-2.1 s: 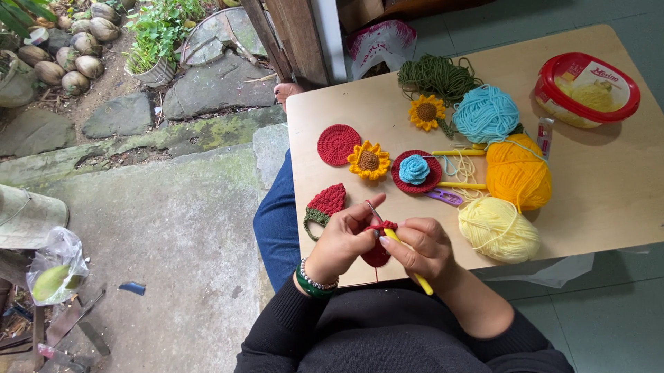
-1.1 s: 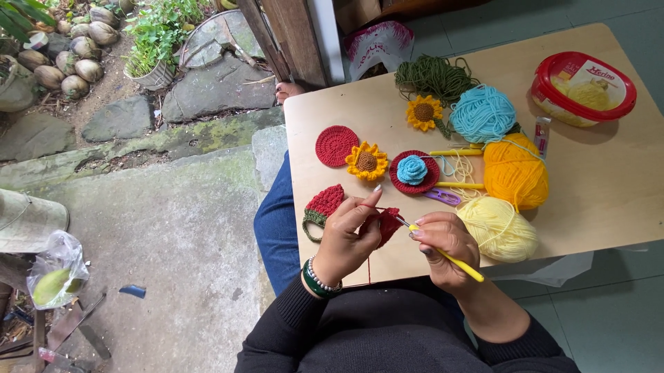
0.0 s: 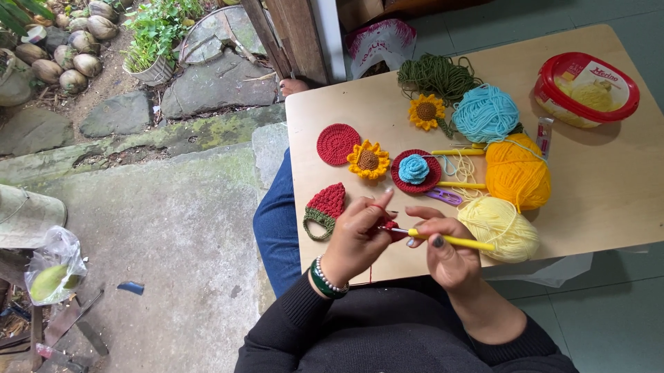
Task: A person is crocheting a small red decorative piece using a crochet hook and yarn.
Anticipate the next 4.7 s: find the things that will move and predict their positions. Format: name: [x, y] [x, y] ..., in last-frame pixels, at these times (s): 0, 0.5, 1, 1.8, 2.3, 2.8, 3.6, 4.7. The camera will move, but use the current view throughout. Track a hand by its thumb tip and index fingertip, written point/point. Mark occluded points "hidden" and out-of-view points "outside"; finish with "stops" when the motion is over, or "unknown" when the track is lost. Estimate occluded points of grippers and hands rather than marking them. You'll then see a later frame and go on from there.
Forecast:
yellow-handled crochet hook: [438, 238] [442, 224] [438, 223] [423, 215] [427, 212] [420, 223] [425, 238] [422, 218]
unfinished red crochet piece: [390, 230] [382, 228] [385, 232] [380, 220] [375, 218] [374, 217] [379, 223] [379, 224]
left hand: [382, 226]/[396, 196] [394, 251]/[392, 188] [392, 235]/[393, 202] [390, 220]/[387, 195] [390, 231]/[375, 173] [384, 225]/[367, 175] [390, 232]/[374, 178] [390, 226]/[362, 171]
right hand: [436, 236]/[418, 231] [439, 219]/[427, 220] [434, 216]/[423, 220] [423, 204]/[411, 205] [424, 207]/[412, 200] [415, 218]/[405, 210] [405, 236]/[402, 230] [420, 209]/[410, 212]

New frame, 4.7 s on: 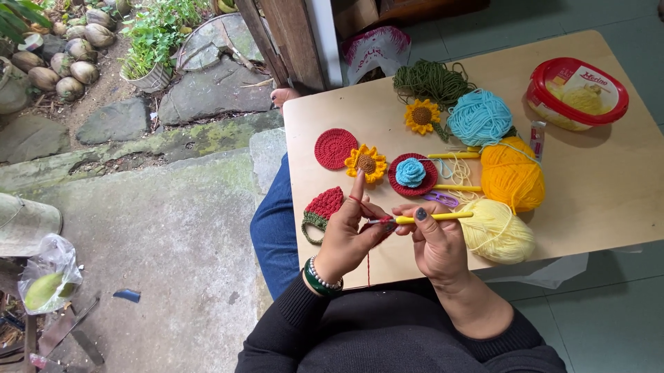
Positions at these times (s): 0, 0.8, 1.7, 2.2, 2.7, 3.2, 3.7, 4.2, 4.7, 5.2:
yellow-handled crochet hook: [420, 219] [419, 216] [412, 220] [423, 230] [431, 241] [441, 244] [445, 245] [427, 227] [424, 225] [429, 222]
unfinished red crochet piece: [378, 225] [380, 224] [371, 215] [376, 237] [375, 238] [373, 239] [370, 238] [377, 230] [379, 228] [383, 239]
left hand: [389, 227]/[360, 172] [388, 231]/[377, 166] [379, 216]/[349, 180] [379, 227]/[354, 179] [387, 240]/[367, 184] [384, 243]/[374, 189] [379, 243]/[377, 193] [388, 231]/[390, 198] [394, 234]/[378, 185] [395, 232]/[373, 177]
right hand: [418, 210]/[408, 213] [421, 207]/[406, 211] [404, 216]/[400, 209] [412, 233]/[406, 224] [416, 249]/[411, 239] [426, 252]/[421, 242] [429, 254]/[423, 245] [424, 225]/[414, 220] [420, 220]/[411, 218] [427, 217]/[418, 209]

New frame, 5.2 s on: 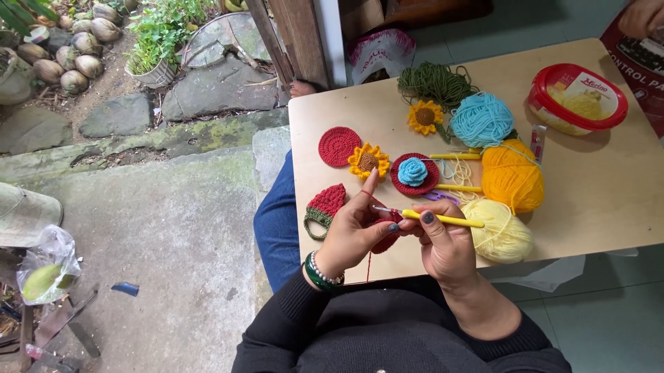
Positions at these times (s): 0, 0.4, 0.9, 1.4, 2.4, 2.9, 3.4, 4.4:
yellow-handled crochet hook: [430, 218] [424, 219] [437, 235] [446, 236] [427, 220] [423, 221] [440, 215] [411, 248]
unfinished red crochet piece: [384, 233] [386, 238] [371, 251] [362, 253] [377, 224] [394, 227] [377, 244] [375, 238]
left hand: [396, 227]/[375, 173] [395, 233]/[383, 182] [373, 246]/[389, 195] [360, 246]/[400, 212] [388, 228]/[385, 195] [396, 235]/[385, 186] [386, 244]/[397, 210] [384, 239]/[394, 200]
right hand: [427, 212]/[419, 205] [423, 219]/[416, 210] [425, 243]/[421, 234] [440, 243]/[430, 237] [423, 221]/[416, 211] [426, 220]/[421, 212] [436, 217]/[426, 217] [405, 245]/[393, 245]

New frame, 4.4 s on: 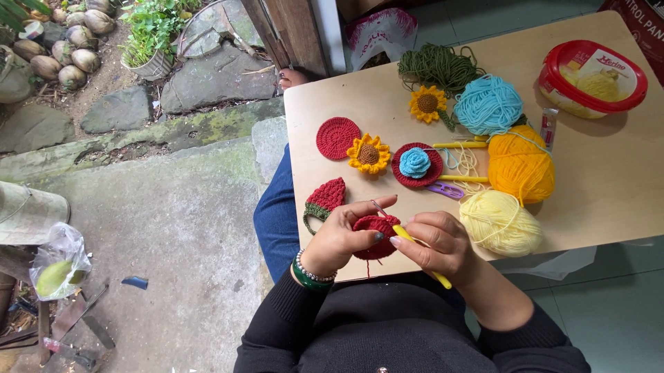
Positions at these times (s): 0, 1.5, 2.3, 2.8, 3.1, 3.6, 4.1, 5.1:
yellow-handled crochet hook: [413, 247] [434, 213] [433, 205] [421, 210] [420, 206] [414, 219] [417, 216] [415, 229]
unfinished red crochet piece: [375, 236] [382, 236] [389, 229] [376, 211] [383, 214] [375, 224] stops
left hand: [384, 238]/[395, 195] [387, 234]/[395, 178] [396, 225]/[386, 177] [389, 217]/[382, 167] [398, 222]/[371, 168] [391, 225]/[352, 160] [381, 221]/[347, 159] [385, 223]/[340, 164]
right hand: [406, 244]/[394, 244] [434, 212]/[422, 208] [429, 198]/[420, 194] [416, 208]/[408, 199] [419, 201]/[412, 194] [405, 213]/[398, 208] [411, 213]/[402, 205] [413, 227]/[406, 215]

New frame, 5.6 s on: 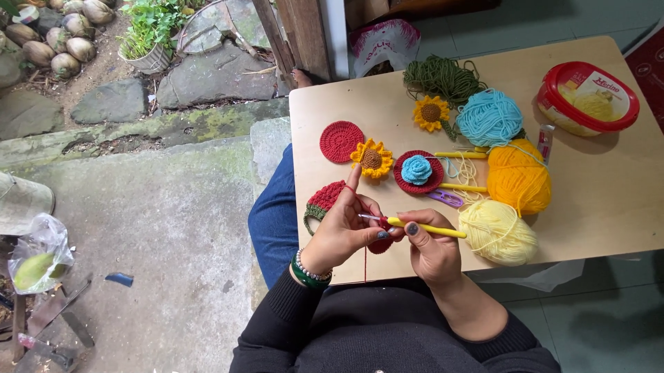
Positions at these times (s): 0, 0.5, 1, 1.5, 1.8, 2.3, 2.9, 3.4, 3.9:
yellow-handled crochet hook: [414, 226] [433, 212] [448, 213] [430, 213] [430, 211] [421, 214] [437, 228] [448, 239] [452, 230]
unfinished red crochet piece: [380, 236] [392, 225] [396, 216] [385, 225] [381, 211] [381, 218] [380, 232] [378, 236] [375, 228]
left hand: [386, 236]/[358, 167] [399, 244]/[404, 183] [422, 219]/[422, 164] [399, 214]/[393, 166] [401, 221]/[392, 169] [390, 208]/[371, 167] [394, 231]/[384, 179] [390, 245]/[395, 193] [385, 233]/[389, 232]
right hand: [409, 226]/[403, 216] [429, 209]/[421, 198] [444, 211]/[437, 196] [427, 210]/[419, 202] [427, 207]/[418, 199] [419, 211]/[413, 200] [427, 233]/[420, 223] [435, 246]/[429, 238] [444, 233]/[434, 226]

